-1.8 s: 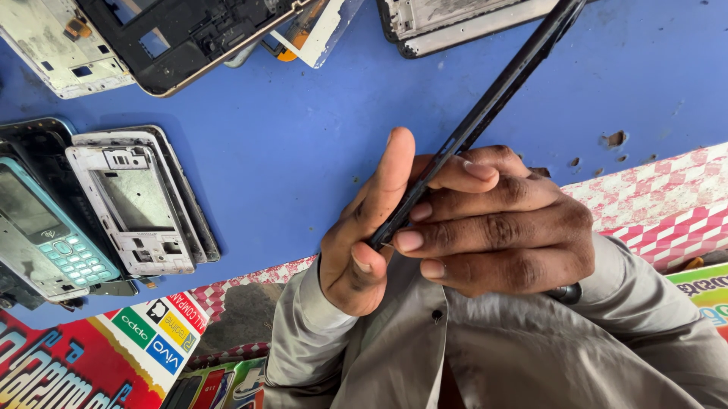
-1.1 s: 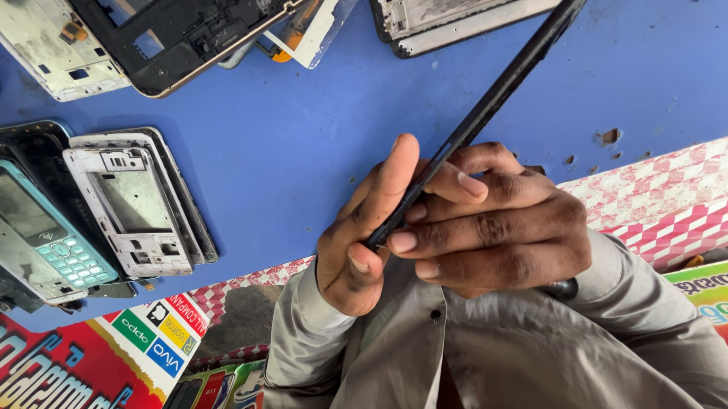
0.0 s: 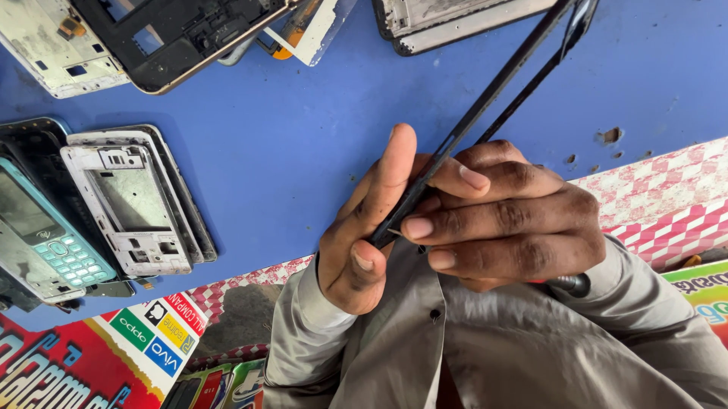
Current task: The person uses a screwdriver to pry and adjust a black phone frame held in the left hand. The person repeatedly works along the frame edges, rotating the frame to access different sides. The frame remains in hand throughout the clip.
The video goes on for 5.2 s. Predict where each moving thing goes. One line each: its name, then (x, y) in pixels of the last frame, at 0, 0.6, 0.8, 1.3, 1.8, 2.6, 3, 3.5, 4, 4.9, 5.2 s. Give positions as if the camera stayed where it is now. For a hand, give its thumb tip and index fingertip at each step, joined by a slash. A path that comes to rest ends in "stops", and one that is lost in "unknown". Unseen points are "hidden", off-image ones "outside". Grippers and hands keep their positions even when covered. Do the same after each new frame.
left hand: (361, 261)/(403, 121) (361, 262)/(398, 118) (359, 259)/(399, 117) (360, 260)/(401, 118) (363, 256)/(401, 118) (364, 249)/(401, 123) (364, 252)/(401, 121) (362, 251)/(397, 121) (359, 246)/(397, 119) stops
right hand: (434, 257)/(448, 260) (432, 252)/(447, 262) (436, 249)/(450, 257) (433, 252)/(452, 260) (434, 254)/(451, 259) (428, 247)/(441, 260) (429, 250)/(438, 265) (429, 246)/(437, 262) (425, 256)/(435, 260) (427, 271)/(432, 259) (427, 271)/(433, 261)

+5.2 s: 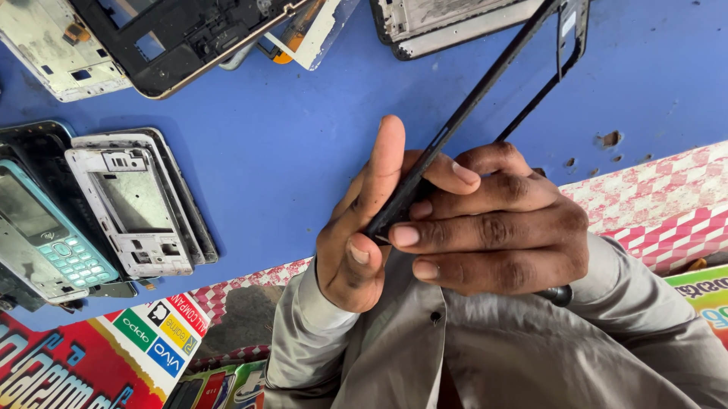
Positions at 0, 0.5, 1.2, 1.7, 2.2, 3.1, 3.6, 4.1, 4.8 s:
black phone frame: (472, 111) (472, 97) (463, 114) (481, 102) (487, 106) (493, 74) (474, 106) (482, 110) (452, 113)
red and black screwdriver: (546, 294) (540, 289) (524, 285) (502, 266) (520, 245) (589, 126) (516, 246) (511, 256) (503, 261)
left hand: (355, 249)/(396, 118) (353, 240)/(391, 118) (346, 227)/(395, 122) (361, 219)/(409, 113) (395, 188)/(432, 108) (485, 109)/(492, 57) (411, 214)/(435, 130) (383, 211)/(406, 122) (389, 211)/(396, 128)
right hand: (427, 273)/(432, 263) (414, 248)/(422, 254) (415, 237)/(418, 245) (431, 216)/(434, 225) (449, 212)/(467, 192) (541, 109)/(542, 67) (452, 202)/(457, 209) (440, 207)/(442, 219) (438, 200)/(439, 211)

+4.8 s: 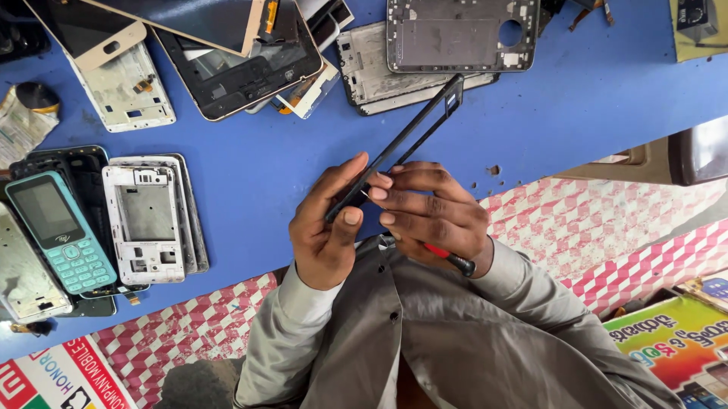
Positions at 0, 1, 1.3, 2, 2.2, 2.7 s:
black phone frame: (396, 148) (399, 164) stops
red and black screwdriver: (437, 250) (448, 263) (440, 256) (455, 271) stops
left hand: (356, 211)/(360, 160) (353, 209)/(380, 163) (355, 208)/(379, 163) (357, 210)/(382, 172) (362, 209)/(382, 170) (362, 207)/(382, 164)
right hand: (390, 212)/(390, 213) (396, 213)/(392, 214) (398, 209)/(397, 207) (385, 236)/(393, 231) (394, 220)/(396, 219) (396, 219)/(395, 221)

